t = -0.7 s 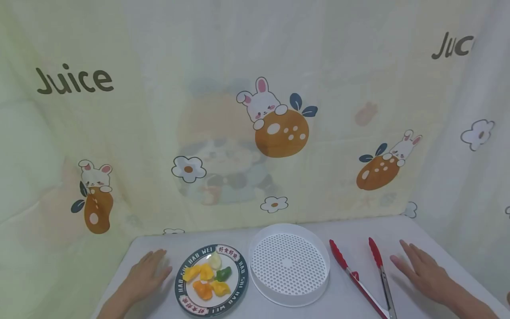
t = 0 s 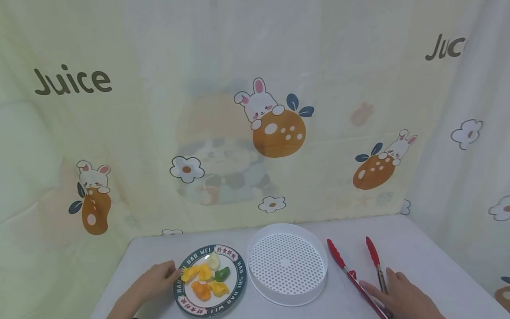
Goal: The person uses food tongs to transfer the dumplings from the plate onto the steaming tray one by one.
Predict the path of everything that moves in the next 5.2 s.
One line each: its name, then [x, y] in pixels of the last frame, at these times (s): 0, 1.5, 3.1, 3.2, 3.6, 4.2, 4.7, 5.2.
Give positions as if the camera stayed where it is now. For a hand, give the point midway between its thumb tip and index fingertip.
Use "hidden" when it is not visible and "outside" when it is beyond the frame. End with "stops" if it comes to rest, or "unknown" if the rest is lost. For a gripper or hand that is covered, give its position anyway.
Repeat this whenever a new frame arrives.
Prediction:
red-tipped metal tongs: [366, 278] [349, 254] [251, 303] [249, 304] [241, 299] [242, 296] [243, 294] [247, 284]
yellow dumpling: [219, 288] [219, 288] [219, 288] [219, 288] [219, 288] [219, 285] [219, 283] [223, 272]
right hand: [379, 283] [364, 258] [279, 315] [275, 316] [261, 309] [261, 308] [262, 305] [266, 293]

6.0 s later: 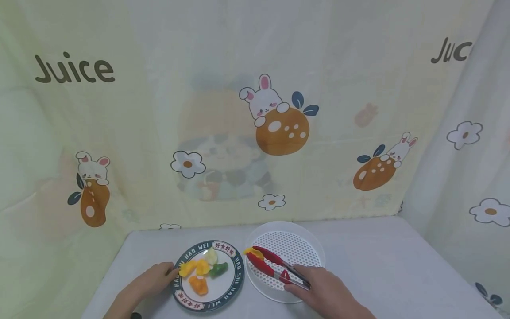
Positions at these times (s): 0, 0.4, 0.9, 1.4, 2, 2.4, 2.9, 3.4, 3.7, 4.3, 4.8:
red-tipped metal tongs: [277, 268] [288, 264] [297, 265] [299, 265] [292, 258] [277, 258] [253, 265] [239, 274] stops
yellow dumpling: [253, 253] [267, 252] [277, 253] stops
right hand: [295, 277] [304, 274] [313, 274] [315, 273] [309, 263] [295, 264] [272, 270] [258, 277] stops

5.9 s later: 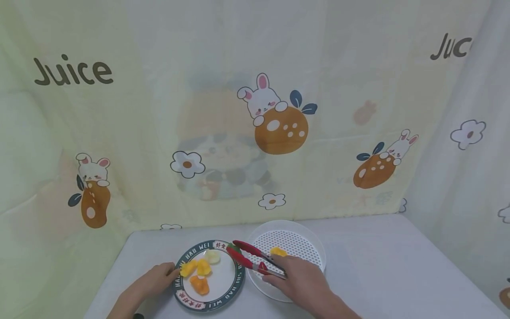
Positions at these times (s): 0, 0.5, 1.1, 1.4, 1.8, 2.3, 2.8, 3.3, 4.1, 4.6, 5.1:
red-tipped metal tongs: [257, 261] [269, 259] [285, 258] [295, 255] [305, 252] [310, 256] [309, 256] [309, 252] [282, 261] [258, 267] [239, 284]
green dumpling: [233, 247] [246, 245] [263, 244] [273, 239] [286, 238] [293, 244] [293, 245] [291, 248] stops
right hand: [273, 268] [285, 266] [300, 264] [310, 262] [319, 260] [325, 265] [325, 266] [325, 258] [299, 266] [277, 273] [259, 289]

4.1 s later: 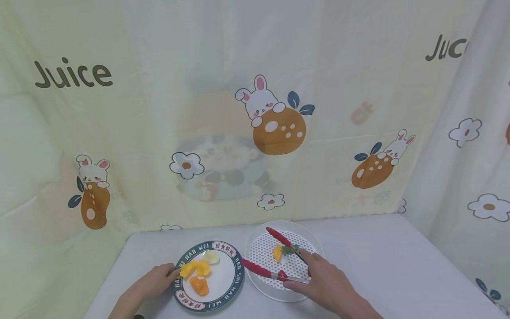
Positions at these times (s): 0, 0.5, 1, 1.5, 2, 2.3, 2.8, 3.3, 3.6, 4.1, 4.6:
red-tipped metal tongs: [281, 261] [258, 267] [238, 284] [231, 294] [227, 295] [228, 294] [228, 293] [229, 292] [230, 293] [237, 283] [248, 279]
orange dumpling: [199, 286] [199, 286] [199, 286] [199, 286] [198, 284] [198, 283] [197, 282] [197, 281] [196, 282] [202, 269] [213, 263]
right hand: [298, 265] [276, 272] [259, 289] [249, 297] [245, 298] [246, 299] [246, 298] [247, 297] [248, 296] [256, 287] [266, 284]

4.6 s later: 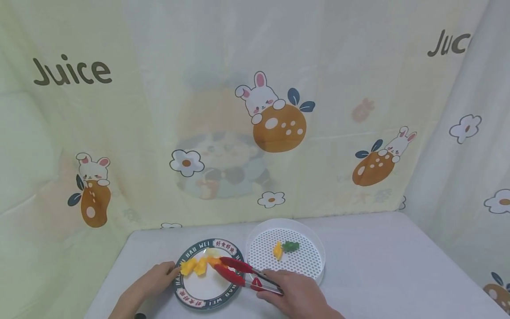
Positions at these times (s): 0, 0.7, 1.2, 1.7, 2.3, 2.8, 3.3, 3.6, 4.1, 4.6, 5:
red-tipped metal tongs: [249, 276] [267, 274] [279, 273] [289, 272] [288, 274] [287, 262] [272, 257] [263, 257] [250, 255] [236, 258] [233, 260]
orange dumpling: [214, 261] [232, 257] [245, 255] [258, 257] [258, 262] stops
right hand: [266, 282] [285, 281] [296, 280] [305, 279] [304, 282] [303, 268] [289, 261] [280, 260] [267, 256] [252, 257] [249, 260]

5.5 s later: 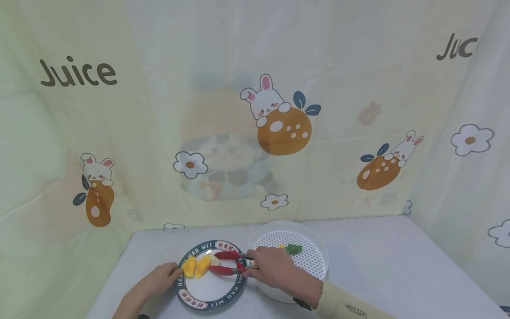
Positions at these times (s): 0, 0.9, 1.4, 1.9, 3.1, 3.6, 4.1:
red-tipped metal tongs: [237, 263] [245, 260] [252, 255] [262, 255] [299, 264] [306, 271] [307, 273]
pale white dumpling: [215, 260] [218, 255] [222, 244] [231, 243] [267, 255] [275, 263] [275, 264]
right hand: [254, 263] [263, 260] [269, 258] [279, 259] [316, 267] [323, 273] [323, 275]

